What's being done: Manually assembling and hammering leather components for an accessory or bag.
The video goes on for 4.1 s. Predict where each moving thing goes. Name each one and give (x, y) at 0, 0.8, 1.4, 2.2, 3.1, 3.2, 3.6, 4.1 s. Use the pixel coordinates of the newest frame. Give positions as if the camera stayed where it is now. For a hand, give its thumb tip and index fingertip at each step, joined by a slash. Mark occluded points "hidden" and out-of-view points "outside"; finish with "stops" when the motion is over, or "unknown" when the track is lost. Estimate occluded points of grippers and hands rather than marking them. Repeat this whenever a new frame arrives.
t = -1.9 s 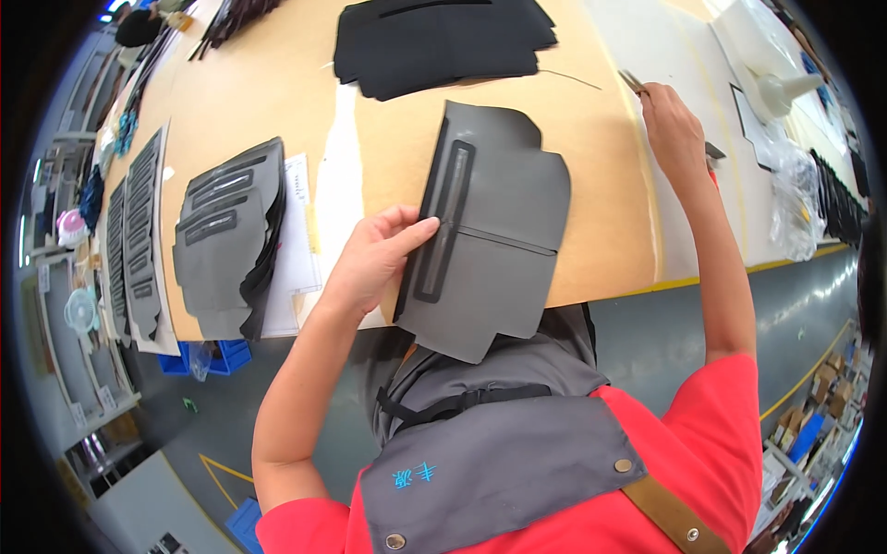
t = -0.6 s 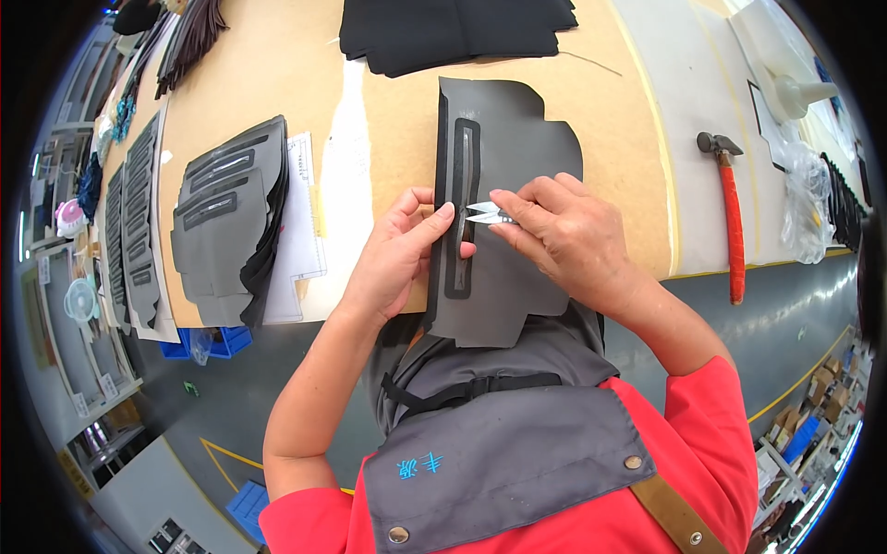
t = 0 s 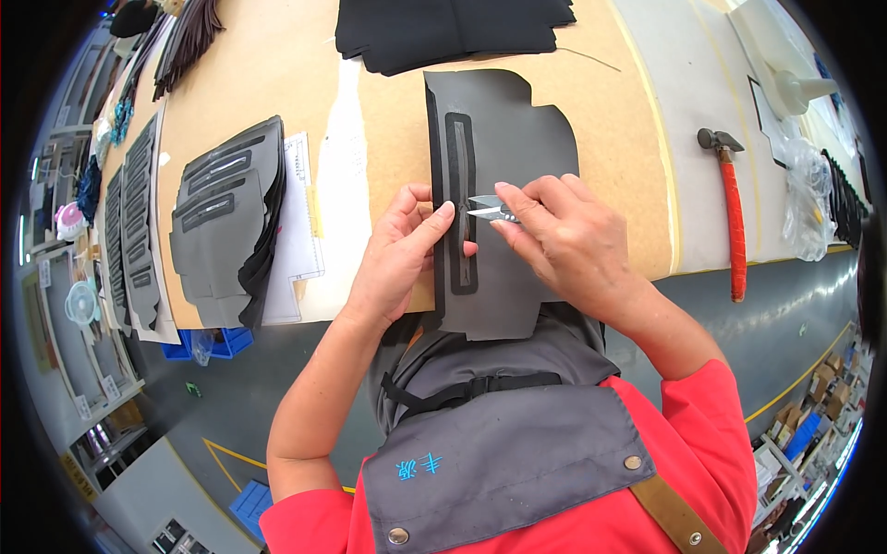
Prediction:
gray leather panel with slot: (496, 205) (506, 211) (514, 219) (481, 223) (496, 228) (501, 228) (493, 251) (493, 328)
metal thread snips: (498, 209) (494, 216) (547, 165) (638, 117) stops
left hand: (448, 202)/(450, 197) (456, 211)/(455, 206) (424, 207)/(438, 208) (445, 175)/(445, 178) (410, 220)/(409, 198) (413, 226)/(414, 204) (341, 259)/(388, 193) (330, 330)/(398, 248)
right hand: (505, 226)/(502, 189) (503, 229)/(497, 202) (509, 152)/(535, 200) (611, 124)/(641, 87) (571, 161)/(566, 154) (578, 162)/(570, 156) (606, 179)/(576, 177) (614, 240)/(578, 227)

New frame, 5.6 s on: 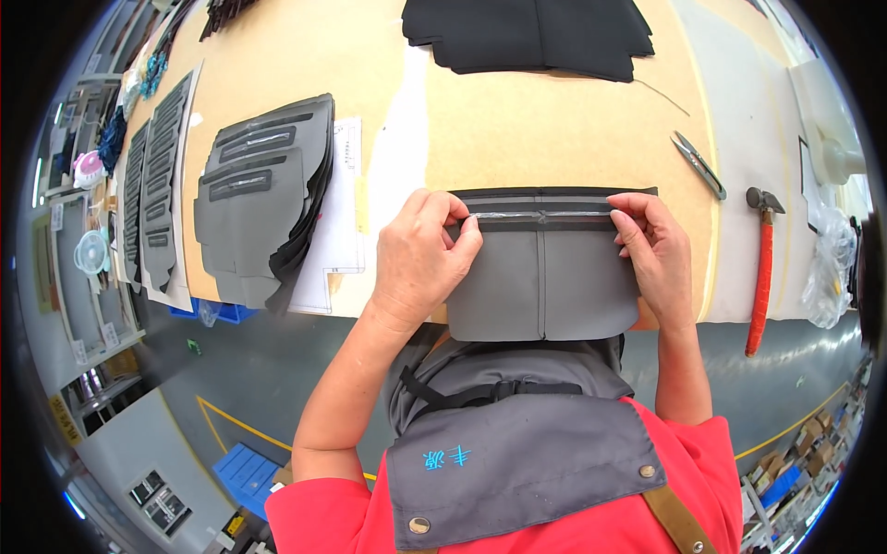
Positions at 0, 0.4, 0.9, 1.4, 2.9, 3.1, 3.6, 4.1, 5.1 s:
gray leather panel with slot: (542, 260) (540, 262) (538, 263) (542, 266) (555, 262) (556, 265) (557, 267) stops
metal thread snips: (700, 166) (700, 166) (700, 166) (700, 166) (537, 239) (537, 242) (534, 245) (536, 245) (557, 243)
left hand: (469, 221)/(459, 218) (460, 222)/(457, 224) (455, 228)/(451, 227) (446, 224)/(443, 224) (483, 240)/(480, 215) (483, 243)/(482, 224) (490, 248)/(488, 230) stops
right hand: (615, 216)/(611, 202) (616, 214)/(611, 204) (616, 213)/(610, 205) (644, 206)/(636, 198) (551, 247)/(539, 238) (552, 248)/(550, 252) (545, 247)/(548, 251) (549, 249)/(551, 254) (560, 253)/(569, 234)

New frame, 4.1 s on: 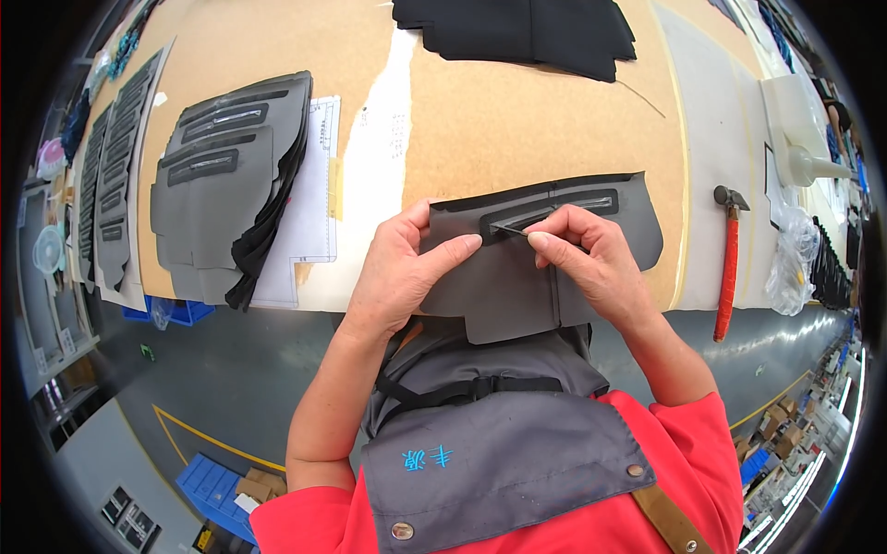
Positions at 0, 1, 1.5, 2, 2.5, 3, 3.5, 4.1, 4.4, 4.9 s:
gray leather panel with slot: (543, 258) (546, 259) (546, 261) (548, 263) (523, 251) (509, 249) (529, 233) (523, 231) (516, 225) (538, 206)
metal thread snips: (521, 233) (543, 230) (537, 230) (535, 228) (668, 182) (667, 189) (634, 145) (559, 151) (543, 175) (512, 224)
left hand: (476, 240)/(472, 222) (478, 236)/(471, 218) (479, 240)/(472, 219) (479, 239)/(474, 221) (437, 223)/(429, 190) (420, 220)/(404, 177) (545, 160)/(538, 143) (455, 177)/(463, 178) (451, 193)/(459, 188) (469, 209)/(474, 203)
right hand: (533, 237)/(532, 243) (544, 241)/(552, 222) (540, 241)/(550, 226) (542, 237)/(552, 223) (660, 179)/(659, 173) (649, 188)/(654, 182) (617, 149)/(629, 146) (527, 136)/(514, 170) (545, 187)/(520, 179) (530, 230)/(511, 249)

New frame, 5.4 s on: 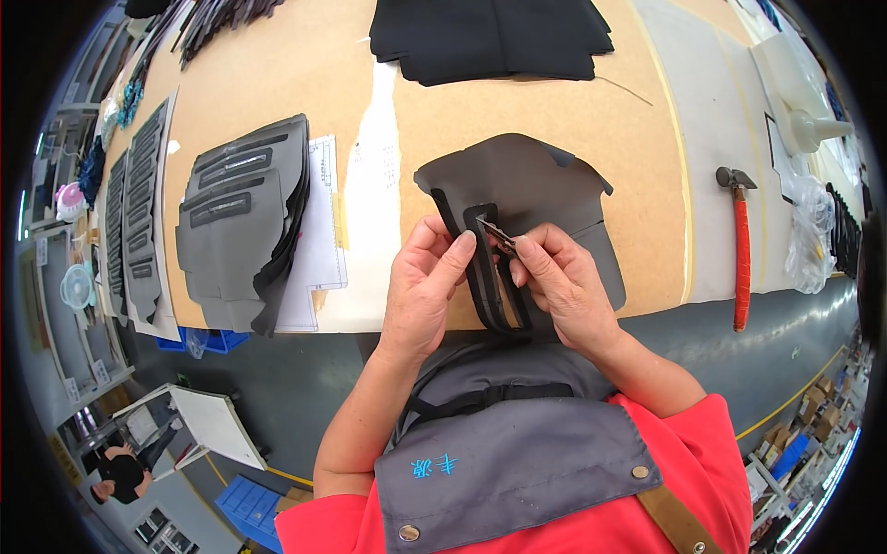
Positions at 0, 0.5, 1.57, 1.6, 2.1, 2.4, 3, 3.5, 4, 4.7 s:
gray leather panel with slot: (529, 222) (526, 221) (528, 203) (528, 203) (521, 197) (519, 193) (514, 188) (514, 189) (515, 190) (460, 237)
metal thread snips: (502, 237) (508, 236) (504, 261) (504, 262) (498, 259) (502, 258) (502, 259) (500, 258) (503, 259) (658, 180)
left hand: (466, 237)/(474, 223) (456, 227)/(461, 221) (455, 253)/(471, 242) (458, 255)/(472, 242) (453, 253)/(474, 244) (457, 254)/(472, 243) (456, 255)/(467, 236) (462, 261)/(466, 235) (469, 261)/(472, 240) (433, 155)/(425, 151)
right hand: (523, 239)/(514, 260) (527, 242)/(520, 256) (530, 265)/(521, 278) (530, 265)/(521, 277) (523, 256)/(523, 275) (523, 257)/(524, 274) (524, 257)/(529, 281) (523, 255)/(527, 275) (526, 262)/(527, 278) (623, 173)/(639, 132)

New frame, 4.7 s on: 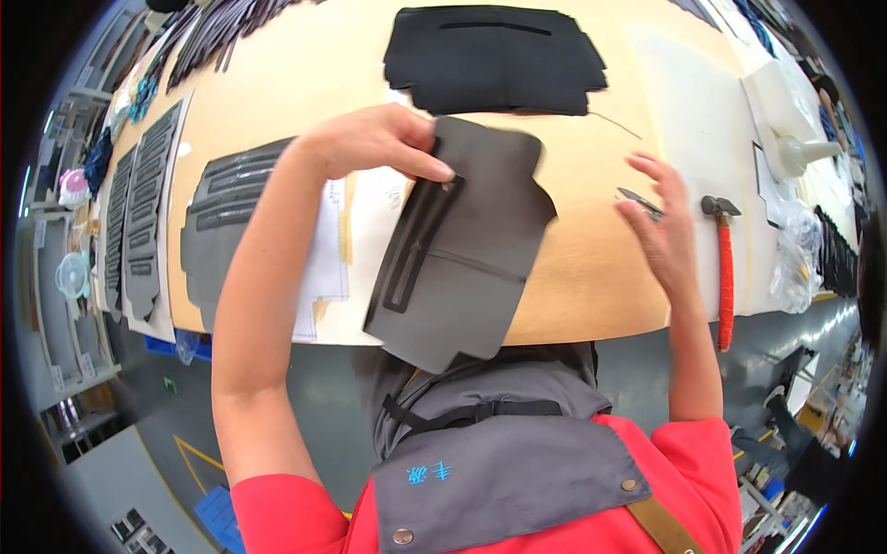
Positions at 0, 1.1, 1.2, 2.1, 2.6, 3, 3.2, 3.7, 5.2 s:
gray leather panel with slot: (460, 256) (501, 290) (498, 293) (508, 284) (503, 292) stops
left hand: (440, 177)/(433, 174) (539, 237)/(547, 205) (539, 237)/(551, 205) (535, 283)/(539, 264) (528, 297)/(541, 283) (435, 271)/(421, 258) (437, 268)/(425, 259) (428, 267)/(427, 265) (421, 267)/(414, 268)
right hand: (616, 202)/(632, 163) (560, 236)/(571, 227) (562, 234)/(571, 229) (580, 227)/(586, 227) (583, 224)/(589, 207) (486, 266)/(486, 252) stops

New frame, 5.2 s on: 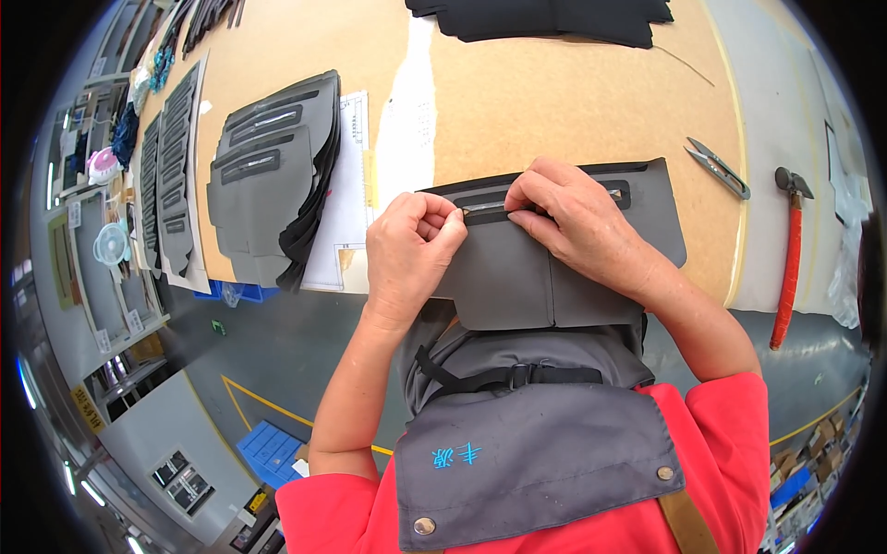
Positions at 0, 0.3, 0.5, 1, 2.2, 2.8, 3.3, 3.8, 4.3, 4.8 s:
gray leather panel with slot: (547, 247) (546, 247) (547, 247) (553, 238) (557, 236) (560, 233) (562, 235) (561, 238) (557, 239) (548, 244)
left hand: (454, 214)/(447, 215) (453, 216)/(445, 217) (454, 212)/(432, 196) (476, 176)/(461, 156) (487, 172)/(476, 160) (489, 171)/(476, 161) (491, 164)/(478, 160) (493, 164)/(479, 160) (488, 174)/(479, 167) (477, 183)/(471, 175)

